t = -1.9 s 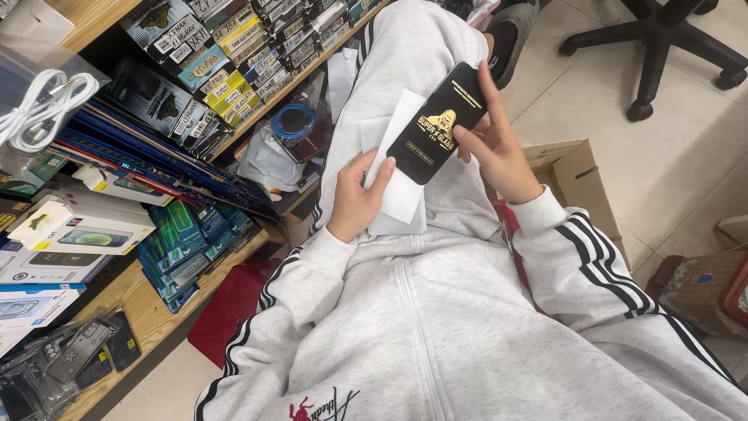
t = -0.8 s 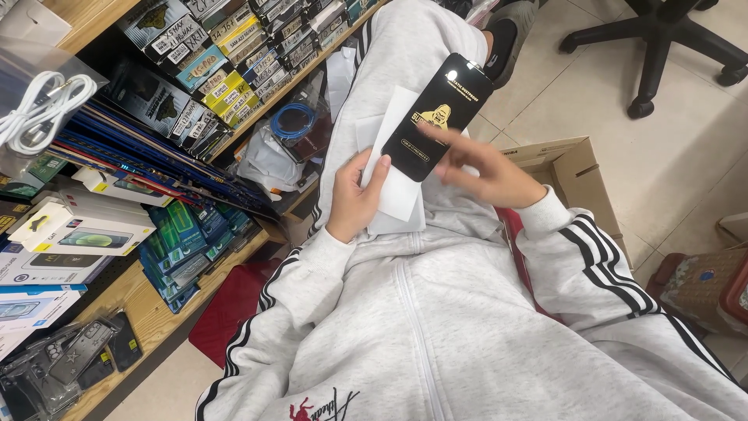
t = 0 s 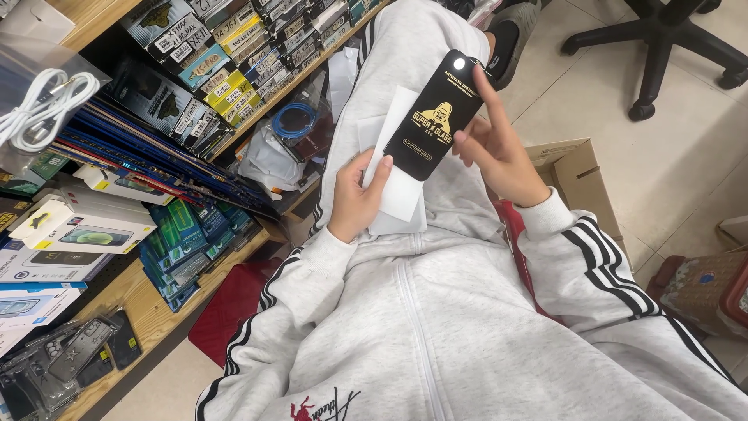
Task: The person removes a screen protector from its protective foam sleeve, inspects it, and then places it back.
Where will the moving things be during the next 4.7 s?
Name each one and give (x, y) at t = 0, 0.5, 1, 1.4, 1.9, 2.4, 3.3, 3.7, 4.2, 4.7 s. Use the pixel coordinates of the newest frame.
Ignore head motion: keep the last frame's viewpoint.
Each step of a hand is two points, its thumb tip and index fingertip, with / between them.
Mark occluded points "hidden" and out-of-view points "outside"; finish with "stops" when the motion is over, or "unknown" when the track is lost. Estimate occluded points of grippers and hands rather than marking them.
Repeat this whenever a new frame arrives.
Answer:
right hand: (461, 136)/(477, 72) (436, 192)/(405, 177) (460, 139)/(454, 90) (427, 196)/(399, 173) (464, 125)/(493, 54) (417, 192)/(391, 151) (421, 199)/(391, 155) (452, 130)/(469, 70) (417, 206)/(388, 153) (444, 143)/(458, 77)

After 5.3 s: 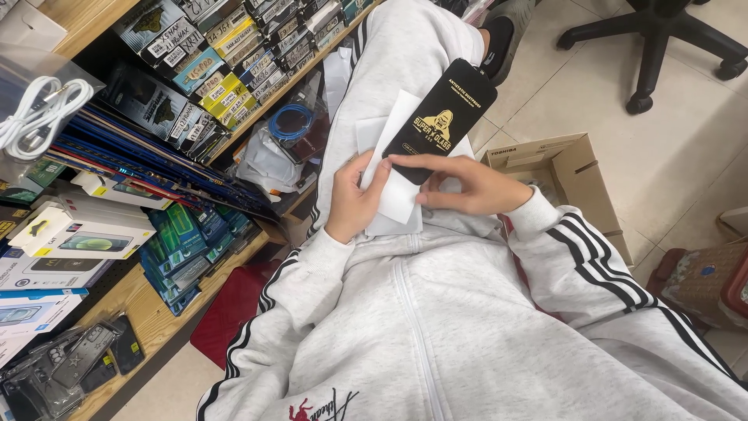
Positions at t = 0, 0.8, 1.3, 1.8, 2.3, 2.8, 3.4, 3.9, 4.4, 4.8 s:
right hand: (417, 200)/(386, 155) (426, 205)/(398, 151) (439, 157)/(431, 91) (431, 195)/(405, 143) (439, 197)/(409, 168) (458, 130)/(478, 63) (439, 212)/(404, 188) (463, 128)/(475, 67) (427, 200)/(398, 158) (452, 131)/(466, 66)

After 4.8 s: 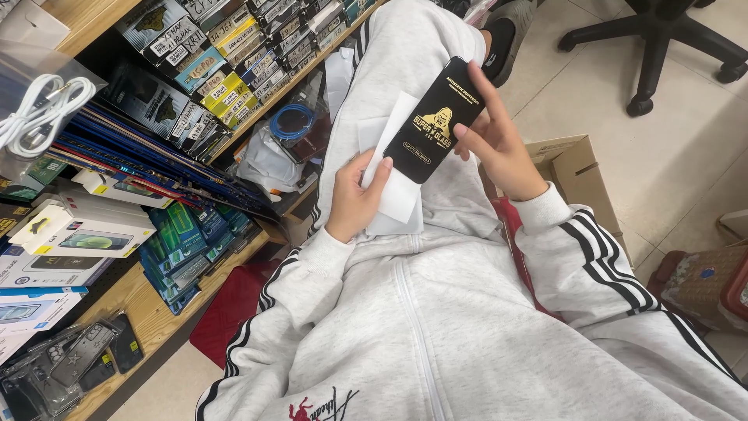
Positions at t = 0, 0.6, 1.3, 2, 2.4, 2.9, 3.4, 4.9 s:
right hand: (455, 130)/(469, 66) (427, 200)/(396, 160) (428, 185)/(413, 120) (432, 169)/(430, 100) (422, 192)/(397, 141) (432, 181)/(419, 117) (449, 146)/(450, 84) (431, 203)/(401, 165)

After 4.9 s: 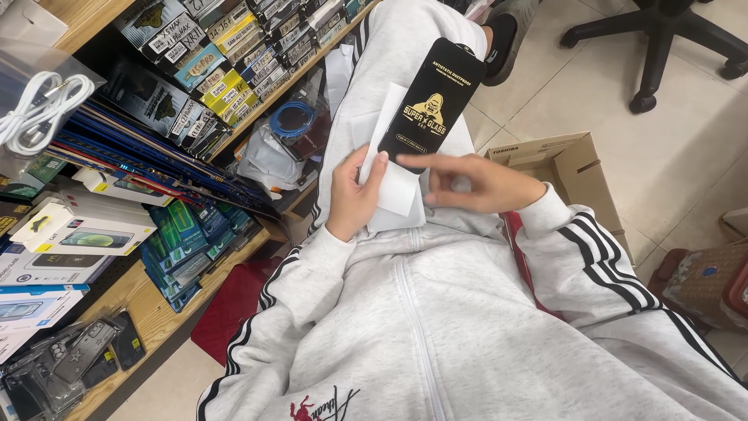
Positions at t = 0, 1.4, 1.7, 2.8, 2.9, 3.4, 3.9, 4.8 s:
black screen protector with gold gorilla logo: (431, 105) (431, 104) (431, 107) (428, 138) (444, 117) (485, 82) (448, 108) (405, 167)
white foam sleeve: (392, 166) (391, 166) (393, 168) (388, 183) (395, 182) (403, 187) stops
left hand: (385, 154)/(390, 146) (384, 153)/(389, 149) (388, 154)/(393, 150) (382, 157)/(394, 159) (384, 158)/(392, 158) (401, 161)/(403, 164) (395, 160)/(401, 162) (390, 158)/(398, 162)
right hand: (431, 201)/(401, 162) (432, 203)/(400, 176) (446, 158)/(437, 91) (420, 158)/(415, 158) (440, 138)/(440, 140) (470, 111)/(468, 103) (450, 124)/(436, 126) (428, 163)/(425, 116)

